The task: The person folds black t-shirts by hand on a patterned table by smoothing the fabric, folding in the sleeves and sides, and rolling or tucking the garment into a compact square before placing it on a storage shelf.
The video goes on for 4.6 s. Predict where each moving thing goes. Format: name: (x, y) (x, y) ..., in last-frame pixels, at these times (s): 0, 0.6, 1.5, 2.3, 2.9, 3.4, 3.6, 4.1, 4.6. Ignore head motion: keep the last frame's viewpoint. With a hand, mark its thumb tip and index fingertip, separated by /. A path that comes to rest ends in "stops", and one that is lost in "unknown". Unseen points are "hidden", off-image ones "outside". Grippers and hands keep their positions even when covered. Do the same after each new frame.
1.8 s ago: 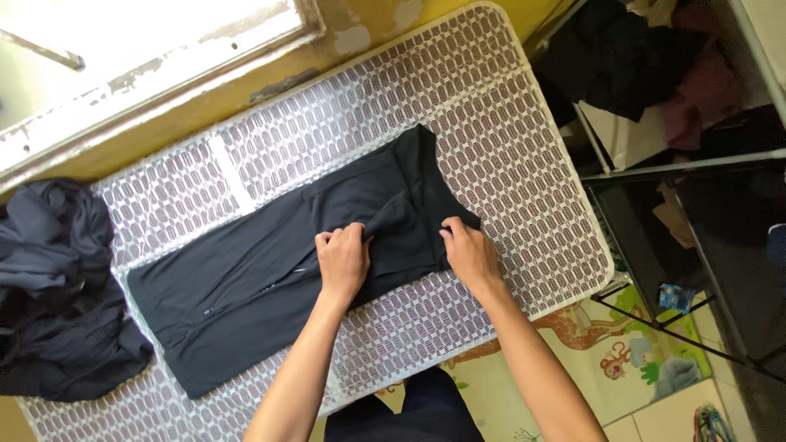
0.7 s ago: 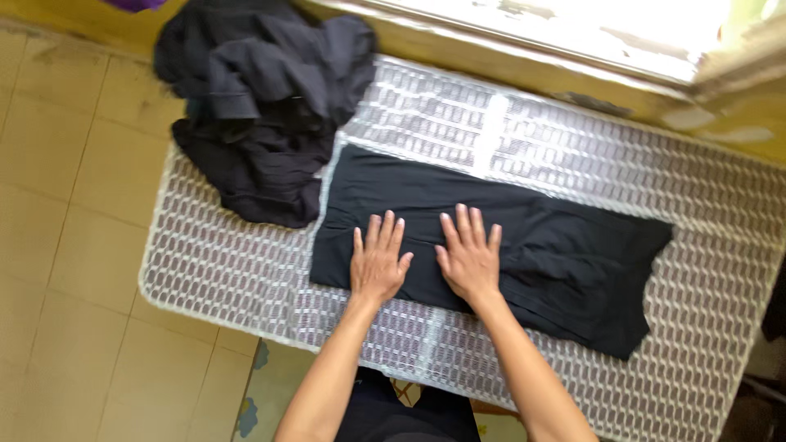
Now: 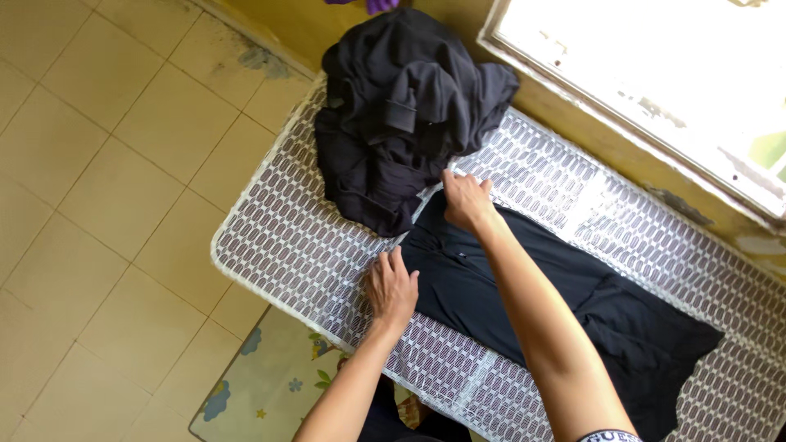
black t-shirt with white chest letters: (567, 301) (543, 311) (613, 318) (606, 322) (606, 317) (623, 319) (619, 320) (642, 332) (683, 365)
left hand: (416, 272)/(396, 247) (448, 293)/(434, 276) (587, 286)/(601, 270) (609, 253)/(609, 250) (569, 244)/(562, 228) (563, 235)/(560, 215) (554, 227)/(547, 212) (603, 227)/(584, 224) (776, 308)/(746, 298)
right hand: (453, 207)/(446, 181) (503, 208)/(493, 203) (588, 341)/(596, 342) (561, 352)/(569, 340) (561, 348)/(580, 345) (515, 313)/(532, 319) (492, 307)/(517, 311) (554, 342)/(557, 336) (674, 422)/(668, 418)

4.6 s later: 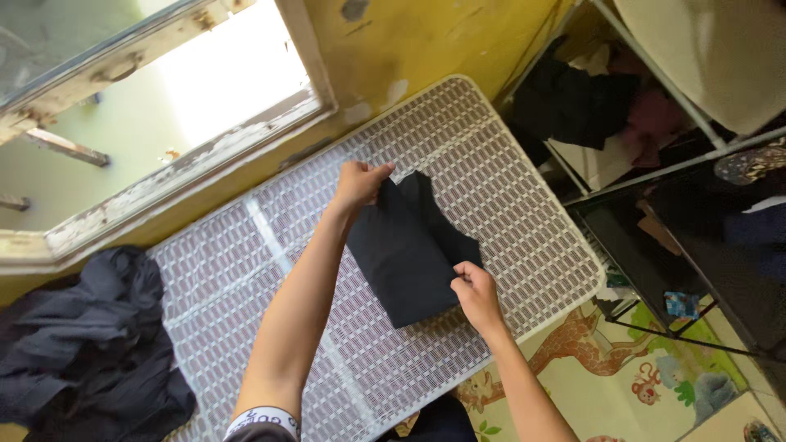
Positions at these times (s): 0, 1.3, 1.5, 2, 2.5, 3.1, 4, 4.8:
left hand: (393, 163)/(377, 182) (371, 203)/(367, 204) (375, 208)/(367, 189) (394, 197)/(390, 203) (383, 198)/(381, 191) (433, 220)/(439, 190) (371, 229)/(348, 203) (422, 316)/(400, 289)
right hand: (456, 280)/(452, 282) (418, 308)/(418, 313) (411, 313)/(410, 314) (459, 291)/(456, 284) (473, 282)/(471, 285) (427, 276)/(456, 249) (411, 215)/(412, 184) (421, 231)/(393, 206)

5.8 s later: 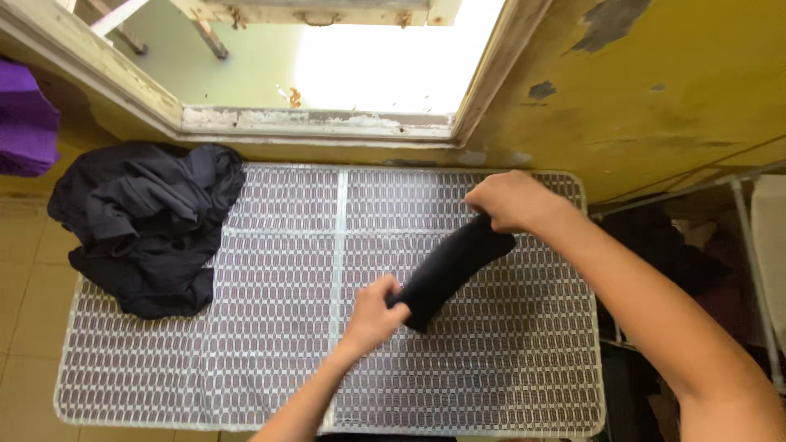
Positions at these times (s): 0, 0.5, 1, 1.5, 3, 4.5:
black t-shirt with white chest letters: (452, 270) (404, 207) (401, 259) (401, 258) (404, 251) (608, 344)
left hand: (401, 305)/(393, 299) (337, 239)/(343, 229) (351, 251)/(342, 233) (356, 203)/(356, 205) (369, 235)/(343, 212) (577, 297)/(582, 288)
right hand: (498, 215)/(487, 211) (464, 247)/(456, 242) (449, 262)/(466, 251) (460, 222)/(459, 220) (451, 251)/(479, 241) (671, 396)/(684, 364)

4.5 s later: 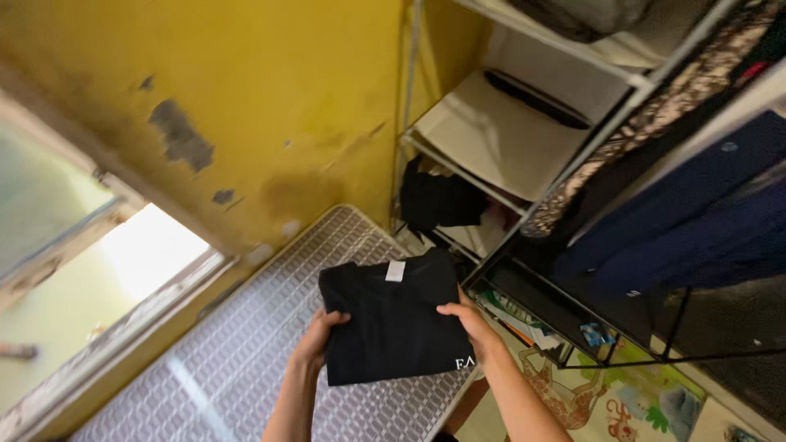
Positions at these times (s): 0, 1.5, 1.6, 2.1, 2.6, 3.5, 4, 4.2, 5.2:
black t-shirt with white chest letters: (393, 319) (517, 93) (514, 91) (507, 81) (507, 77) (514, 70) (512, 71) (504, 76) hidden
left hand: (346, 316)/(353, 302) (479, 121)/(472, 118) (475, 117)/(468, 113) (471, 95)/(468, 95) (468, 94)/(469, 88) (476, 79)/(475, 74) (474, 81)/(471, 71) (464, 92)/(462, 84) (234, 402)/(228, 395)
right hand: (440, 311)/(441, 277) (549, 145)/(570, 133) (549, 141)/(567, 138) (542, 130)/(554, 120) (536, 126)/(552, 120) (544, 114)/(558, 107) (541, 116)/(557, 110) (535, 130)/(552, 122) (254, 366)/(252, 357)

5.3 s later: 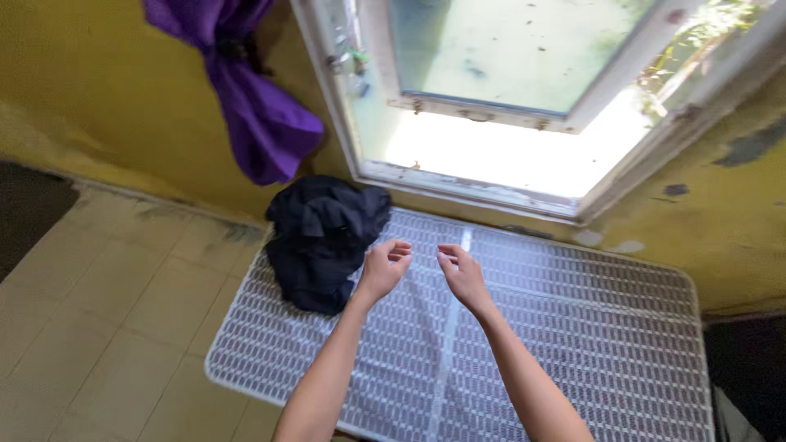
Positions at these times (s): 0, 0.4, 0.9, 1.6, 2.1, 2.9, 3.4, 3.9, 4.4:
black shirt with lettered collar: (327, 223) (327, 225) (334, 216) (424, 195) (463, 275) (449, 279) (458, 273) (468, 267) (488, 275)
left hand: (408, 257)/(408, 248) (318, 251)/(301, 229) (319, 209)/(321, 202) (361, 102)/(370, 92) (392, 192)/(397, 195) (444, 373)/(434, 350) (438, 375)/(445, 353) (448, 314)/(452, 311) (428, 250)/(431, 251)
right hand: (441, 256)/(441, 247) (347, 253)/(347, 216) (359, 245)/(366, 208) (461, 218)/(469, 217) (542, 255)/(539, 237) (488, 320)/(493, 314) (457, 359)/(454, 343) (477, 339)/(477, 325) (563, 276)/(563, 274)

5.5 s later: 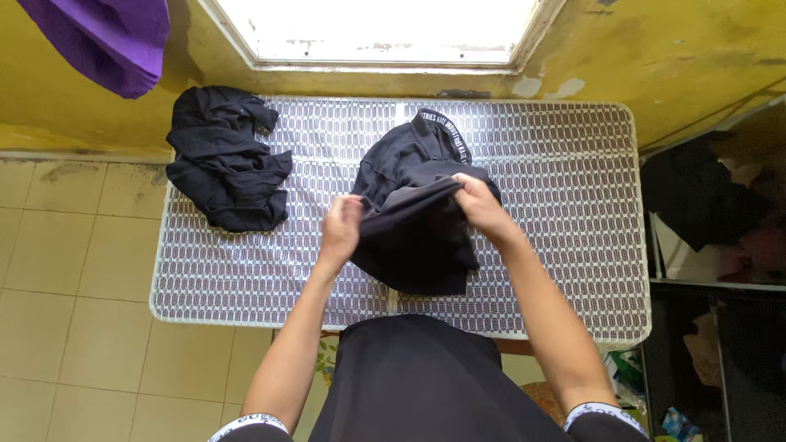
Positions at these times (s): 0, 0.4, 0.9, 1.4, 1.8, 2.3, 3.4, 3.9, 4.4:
black shirt with lettered collar: (415, 215) (414, 223) (406, 231) (411, 212) (408, 220) (405, 218) (409, 217) (404, 218) (415, 218)
left hand: (353, 206)/(360, 207) (374, 209)/(384, 203) (332, 209)/(327, 192) (391, 245)/(388, 225) (379, 252)/(374, 250) (362, 194)/(362, 195) (377, 212)/(379, 210) (359, 172)/(364, 177) (403, 201)/(399, 203)
right hand: (448, 185)/(439, 190) (444, 220)/(442, 196) (455, 192)/(446, 197) (431, 199)/(429, 196) (434, 201)/(432, 184) (430, 175)/(439, 161) (429, 222)/(452, 223) (429, 197)/(427, 202) (440, 165)/(425, 173)

